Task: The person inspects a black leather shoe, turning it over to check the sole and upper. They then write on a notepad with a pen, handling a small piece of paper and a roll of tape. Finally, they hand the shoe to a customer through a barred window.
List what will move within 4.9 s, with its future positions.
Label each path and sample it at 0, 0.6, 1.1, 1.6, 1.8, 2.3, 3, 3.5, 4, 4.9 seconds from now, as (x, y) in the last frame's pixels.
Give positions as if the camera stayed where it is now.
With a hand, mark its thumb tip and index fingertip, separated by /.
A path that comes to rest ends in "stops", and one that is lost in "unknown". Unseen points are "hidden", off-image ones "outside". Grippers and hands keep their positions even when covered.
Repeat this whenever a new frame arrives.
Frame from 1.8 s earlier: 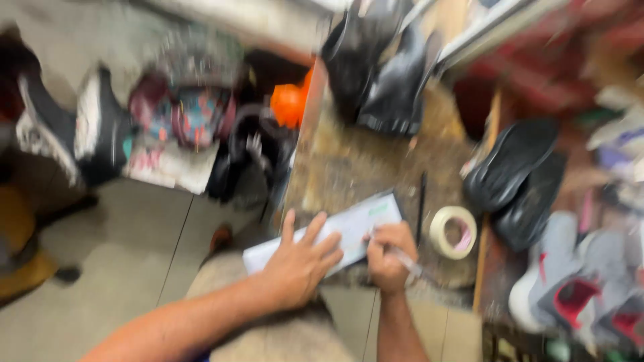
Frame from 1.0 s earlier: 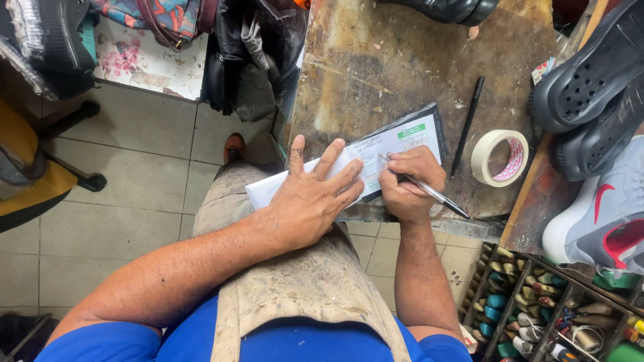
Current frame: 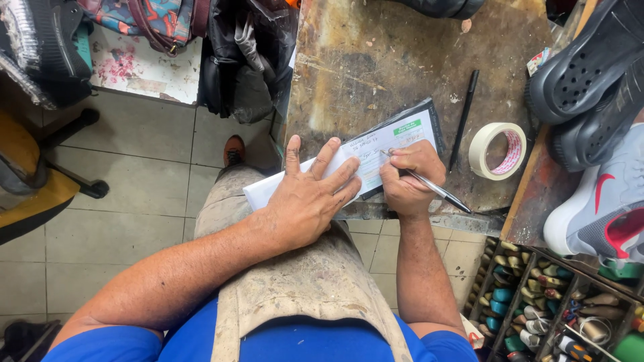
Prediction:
clear ballpoint pen: (427, 182) (426, 182) (434, 178) (438, 171) (439, 170) (439, 174) (437, 173) (439, 173) (465, 175) (416, 188)
right hand: (389, 158)/(394, 164) (389, 157)/(393, 164) (391, 155)/(399, 162) (395, 151)/(403, 157) (397, 152)/(405, 158) (399, 151)/(406, 158) (398, 151)/(406, 157) (401, 151)/(408, 158) (429, 152)/(441, 160) (375, 168)/(381, 176)

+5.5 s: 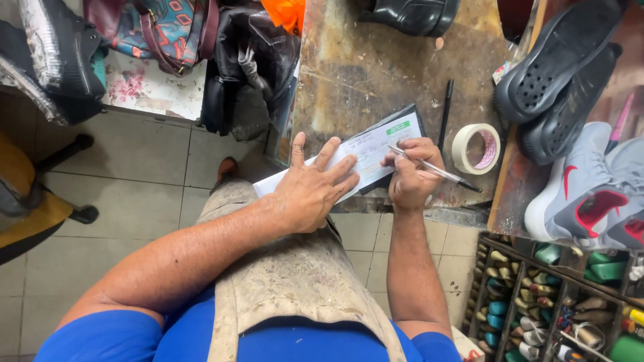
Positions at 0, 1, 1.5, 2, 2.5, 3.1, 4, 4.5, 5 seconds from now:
clear ballpoint pen: (434, 169) (421, 168) (415, 174) (411, 172) (414, 175) (413, 176) (417, 176) stops
right hand: (395, 155)/(405, 160) (386, 154)/(392, 158) (378, 159)/(386, 164) (378, 159)/(384, 163) (380, 162)/(386, 165) (380, 160)/(386, 164) (382, 159)/(389, 164) stops

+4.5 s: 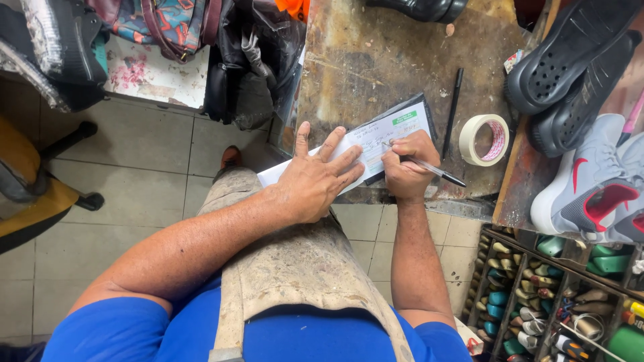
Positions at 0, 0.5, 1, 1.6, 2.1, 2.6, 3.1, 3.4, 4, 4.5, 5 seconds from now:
clear ballpoint pen: (424, 165) (425, 164) (426, 162) (429, 165) (430, 162) (432, 162) (434, 162) (437, 160) (440, 157) (418, 177) (417, 176)
right hand: (390, 146)/(398, 152) (392, 146)/(398, 151) (394, 145)/(399, 151) (394, 145)/(401, 151) (397, 143)/(403, 149) (399, 144)/(404, 148) (400, 142)/(407, 146) (405, 141)/(411, 147) (408, 141)/(412, 144) (382, 159)/(389, 164) (382, 158)/(388, 163)

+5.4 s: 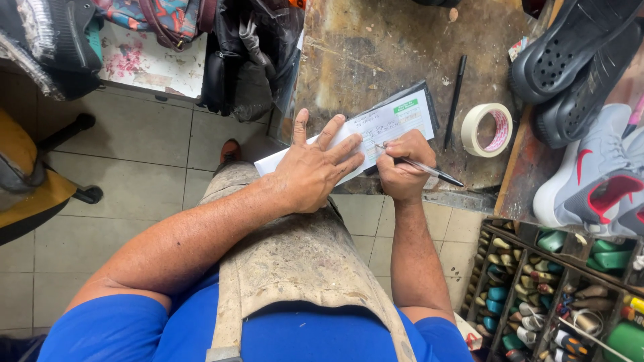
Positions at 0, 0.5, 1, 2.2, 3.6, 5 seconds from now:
clear ballpoint pen: (420, 166) (423, 164) (432, 160) (443, 156) (466, 145) (462, 160)
right hand: (384, 150)/(389, 155) (390, 149)/(394, 151) (397, 142)/(405, 147) (407, 139)/(415, 144) (422, 133)/(432, 139) (425, 142)/(434, 148)

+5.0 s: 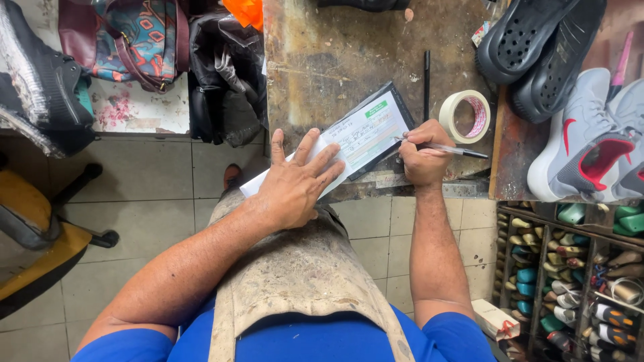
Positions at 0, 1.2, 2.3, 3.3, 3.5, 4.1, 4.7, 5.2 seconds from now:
clear ballpoint pen: (443, 148) (399, 177) (414, 189) (402, 176) (395, 178) (397, 173) (397, 167) (413, 173)
right hand: (404, 137)/(413, 142) (376, 150)/(385, 153) (371, 152)/(374, 158) (368, 157)/(374, 159) (367, 155)/(374, 158) (375, 151)/(383, 154) (378, 148)/(385, 151) (383, 148)/(384, 150)

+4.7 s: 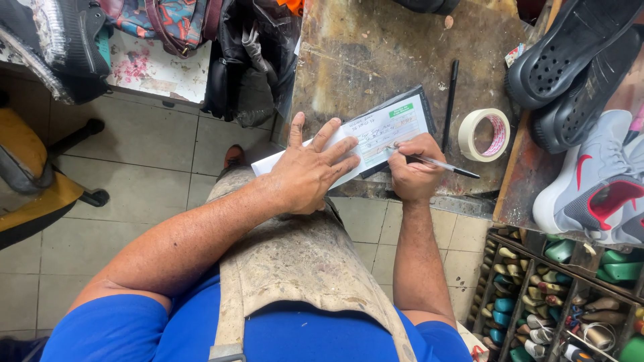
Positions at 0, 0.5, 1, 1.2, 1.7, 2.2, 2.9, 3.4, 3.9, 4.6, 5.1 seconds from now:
clear ballpoint pen: (434, 162) (453, 183) (459, 129) (479, 130) (479, 130) (479, 130) (479, 130) (479, 130) (479, 130) (479, 130) hidden
white receipt slip with green label: (386, 132) (386, 132) (386, 132) (386, 132) (383, 135) (443, 133) (359, 81) outside outside (433, 15) (368, 4)
left hand: (319, 206)/(353, 162) (323, 211)/(356, 162) (319, 208)/(355, 161) (318, 207)/(352, 162) (323, 208)/(355, 162) (331, 204)/(342, 151) (323, 78)/(336, 51) outside outside outside (339, 21)/(331, 3)
right hand: (395, 151)/(402, 154) (400, 151)/(400, 153) (425, 155)/(434, 138) (433, 145)/(447, 134) (414, 127)/(422, 127) (472, 144)/(479, 145) (410, 92)/(427, 76) outside outside (449, 58)/outside (379, 46)/(433, 5)

